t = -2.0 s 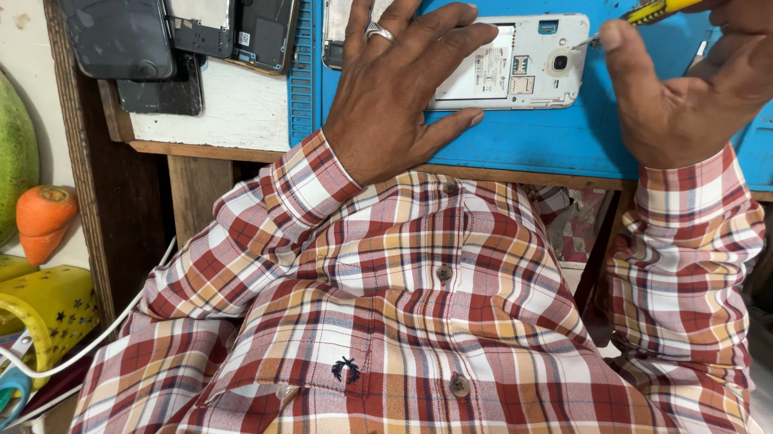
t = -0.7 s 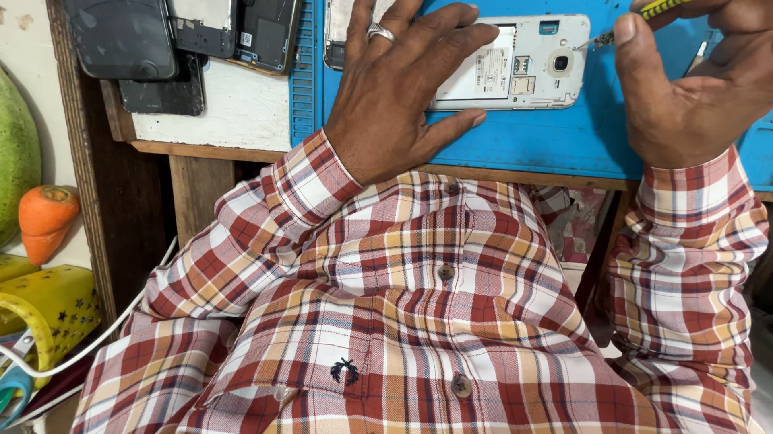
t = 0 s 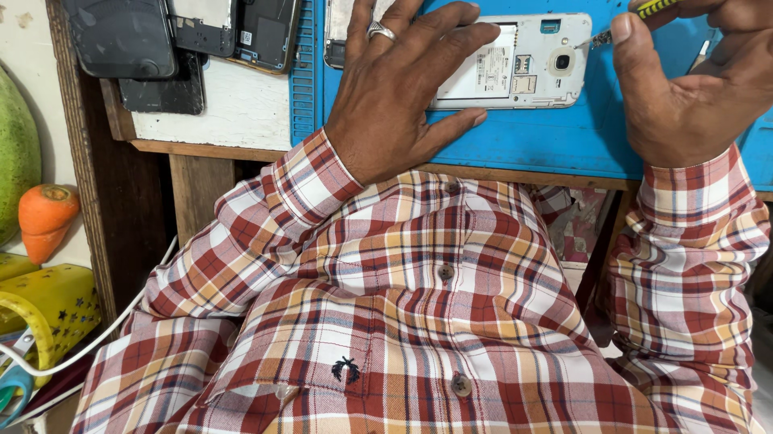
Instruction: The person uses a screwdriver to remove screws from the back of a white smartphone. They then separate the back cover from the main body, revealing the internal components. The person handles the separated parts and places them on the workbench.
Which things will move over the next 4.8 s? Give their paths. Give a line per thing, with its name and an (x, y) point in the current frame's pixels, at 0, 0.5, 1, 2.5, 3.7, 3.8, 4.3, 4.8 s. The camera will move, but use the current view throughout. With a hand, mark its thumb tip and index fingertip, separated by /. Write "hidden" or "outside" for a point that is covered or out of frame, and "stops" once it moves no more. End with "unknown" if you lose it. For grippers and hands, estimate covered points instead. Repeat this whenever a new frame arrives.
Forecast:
yellow and black screwdriver: (659, 6) outside outside outside outside outside outside outside
left hand: (468, 119)/(485, 36) (486, 100)/(507, 12) (494, 92)/(516, 4) (509, 30)/outside (554, 53)/outside (557, 52)/outside outside unknown
right hand: (636, 52)/(680, 28) (645, 35)/(710, 4) (658, 18)/outside outside outside outside outside outside

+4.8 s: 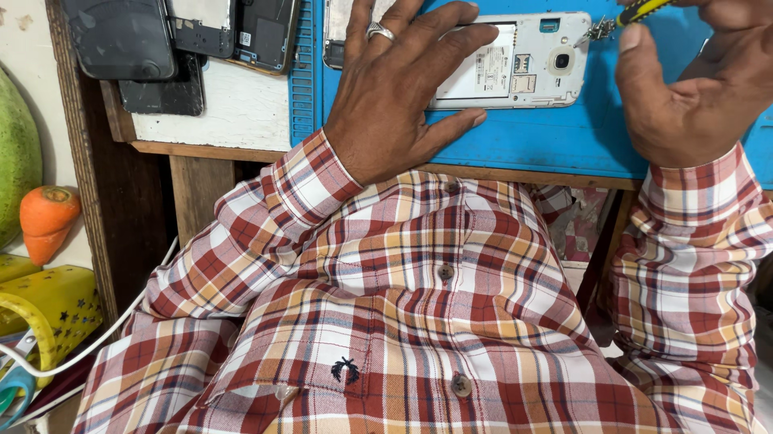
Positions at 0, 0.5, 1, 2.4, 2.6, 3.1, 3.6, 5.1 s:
yellow and black screwdriver: (652, 6) (657, 40) (665, 45) outside outside (738, 20) (730, 40) (620, 219)
right hand: (627, 46)/(680, 25) (647, 85)/(670, 69) (653, 96)/(679, 76) outside (727, 1)/outside (681, 62)/(733, 25) (636, 102)/outside (645, 247)/(647, 231)

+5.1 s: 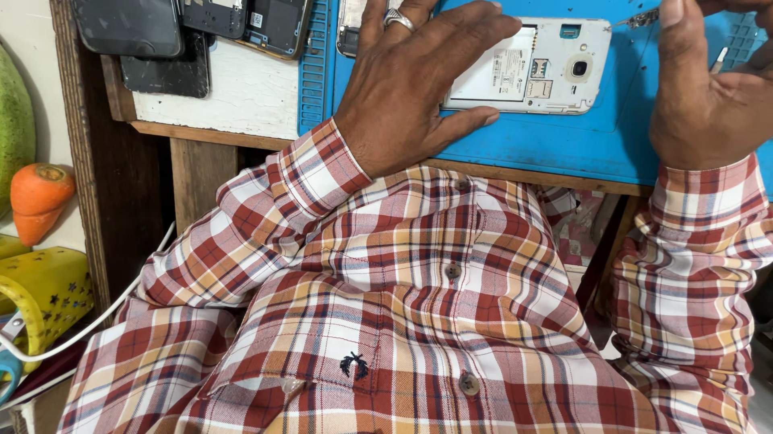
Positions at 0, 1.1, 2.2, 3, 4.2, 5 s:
yellow and black screwdriver: (647, 17) outside outside outside outside outside
left hand: (486, 117)/(505, 28) (409, 69)/outside (392, 57)/outside (434, 55)/outside (437, 9)/outside outside
right hand: (673, 45)/(676, 27) outside outside outside outside outside

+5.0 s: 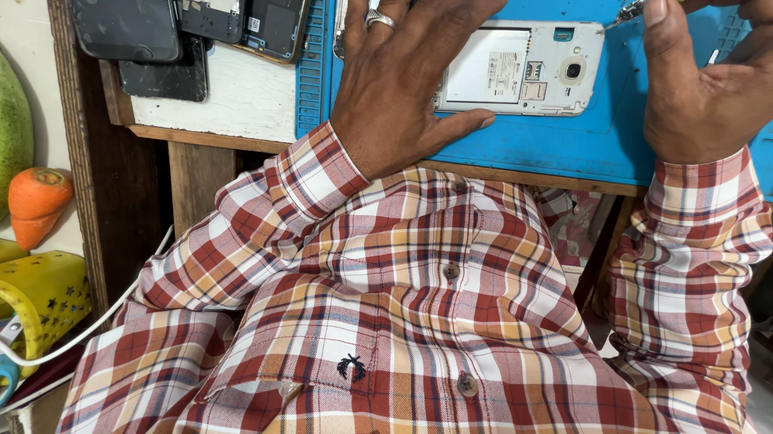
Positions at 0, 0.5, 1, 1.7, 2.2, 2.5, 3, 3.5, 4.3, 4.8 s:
yellow and black screwdriver: (633, 10) (660, 4) (640, 15) (642, 10) outside outside outside outside (626, 2) outside
left hand: (484, 123)/(495, 1) (485, 120)/(494, 1) (490, 120)/(500, 1) (492, 117)/outside (488, 116)/outside (487, 114)/outside (455, 112)/outside (447, 118)/(434, 12) (447, 132)/(434, 31) (445, 132)/(434, 29)
right hand: (663, 44)/(685, 19) (654, 52)/(707, 2) (673, 50)/(703, 14) (670, 29)/outside (643, 25)/outside (633, 22)/outside (592, 15)/outside (573, 10)/outside (571, 34)/outside (563, 35)/outside

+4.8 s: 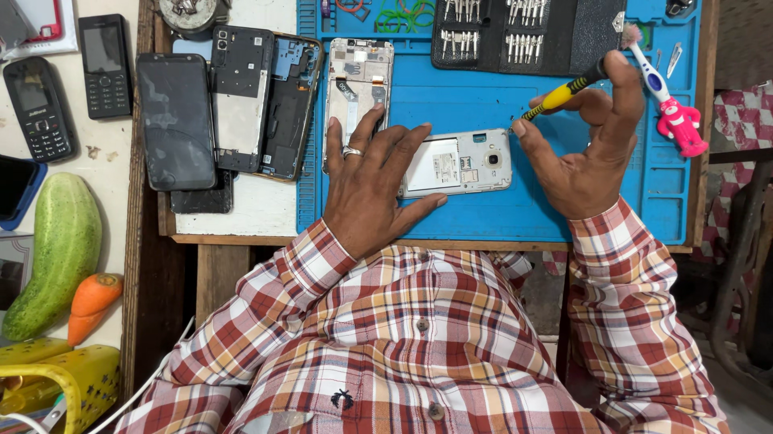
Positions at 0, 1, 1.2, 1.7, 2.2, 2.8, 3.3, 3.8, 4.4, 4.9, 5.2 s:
yellow and black screwdriver: (559, 96) (568, 90) (565, 93) (541, 116) (521, 142) (562, 140) (574, 125) (572, 126) (571, 123) (580, 112) (582, 112)
left hand: (445, 204)/(426, 129) (443, 201)/(425, 128) (440, 202)/(423, 129) (446, 214)/(437, 166) (446, 211)/(435, 208) (462, 220)/(438, 189) (471, 230)/(465, 146) (481, 230)/(474, 141) (483, 225)/(457, 119) (485, 222)/(460, 112) (489, 219)/(466, 111)
right hand: (524, 123)/(609, 67) (533, 121)/(625, 62) (532, 123)/(624, 65) (509, 144)/(606, 81) (489, 171)/(574, 107) (527, 163)/(623, 126) (552, 150)/(643, 110) (548, 151)/(636, 111) (547, 147)/(627, 108) (557, 143)/(644, 98) (559, 142)/(642, 97)

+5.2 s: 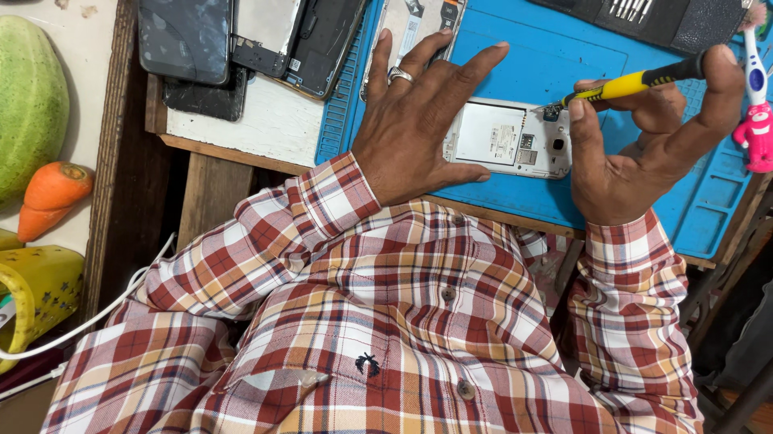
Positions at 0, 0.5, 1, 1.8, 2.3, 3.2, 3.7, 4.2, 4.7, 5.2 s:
yellow and black screwdriver: (622, 86) (624, 83) (619, 82) (628, 72) (633, 63) (641, 48) (644, 46) (642, 41) (640, 36) (635, 36)
right hand: (582, 117)/(700, 81) (582, 108)/(709, 76) (571, 104)/(703, 74) (579, 102)/(723, 47) (579, 97)/(719, 45) (582, 90)/(721, 33) (591, 82)/(735, 23) (582, 79)/(732, 18) (581, 74)/(733, 9) (580, 75)/(724, 11)

